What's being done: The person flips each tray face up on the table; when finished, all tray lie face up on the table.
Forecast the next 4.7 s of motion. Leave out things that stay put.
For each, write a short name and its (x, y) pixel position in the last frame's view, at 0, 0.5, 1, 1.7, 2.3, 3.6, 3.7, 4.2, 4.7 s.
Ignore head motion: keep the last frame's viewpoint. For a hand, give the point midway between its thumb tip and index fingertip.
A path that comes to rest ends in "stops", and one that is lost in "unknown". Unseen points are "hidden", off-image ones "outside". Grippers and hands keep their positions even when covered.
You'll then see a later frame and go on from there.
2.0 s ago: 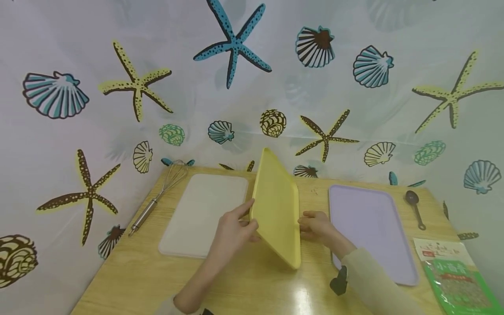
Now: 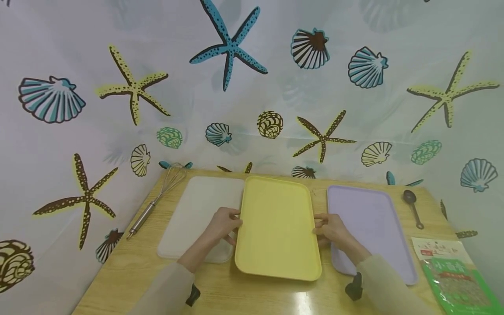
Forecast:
left hand: (230, 211) (232, 214) (235, 214) (236, 212) (235, 206) (177, 204) stops
right hand: (294, 217) (298, 213) (298, 212) (300, 213) (300, 206) (238, 208) (235, 209) (225, 212) (220, 215)

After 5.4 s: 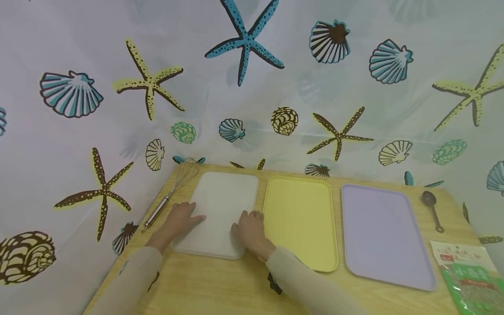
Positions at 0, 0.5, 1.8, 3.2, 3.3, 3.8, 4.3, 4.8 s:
left hand: (192, 205) (192, 204) (191, 205) (196, 230) (196, 230) (197, 232) (199, 234) (204, 226)
right hand: (229, 216) (230, 213) (234, 198) (235, 191) (235, 189) (230, 181) (222, 176) (216, 173)

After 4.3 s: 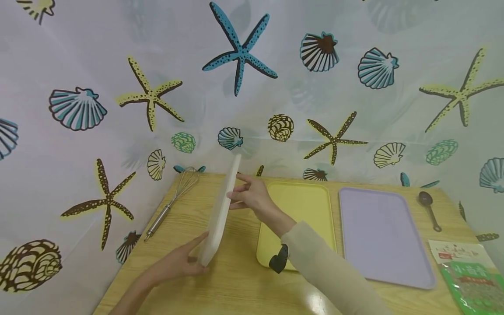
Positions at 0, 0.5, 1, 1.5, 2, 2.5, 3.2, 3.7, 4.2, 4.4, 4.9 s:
white tray: (220, 213) (218, 213) (216, 216) (212, 217) (210, 217) (207, 216) (200, 216) (199, 219) (198, 222) (199, 220) (203, 226)
left hand: (200, 240) (204, 231) (200, 224) (194, 222) (191, 216) (182, 214) (163, 215) (157, 216) (154, 218) (154, 213) (161, 215)
right hand: (221, 181) (215, 179) (211, 179) (205, 178) (200, 178) (220, 202) (224, 212) (227, 213) (225, 217) (227, 215) (231, 216)

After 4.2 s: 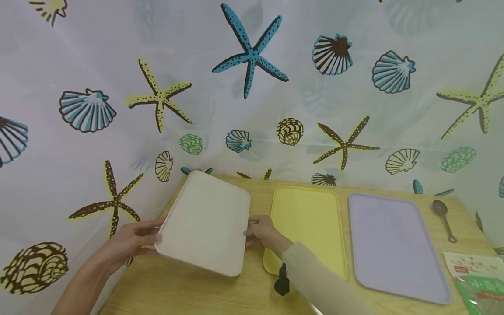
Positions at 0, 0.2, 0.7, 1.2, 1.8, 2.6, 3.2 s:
white tray: (205, 225) (206, 223) (209, 229) (210, 230) (212, 228) (218, 225) hidden
left hand: (161, 220) (161, 216) (168, 217) (171, 217) (172, 217) (179, 215) unknown

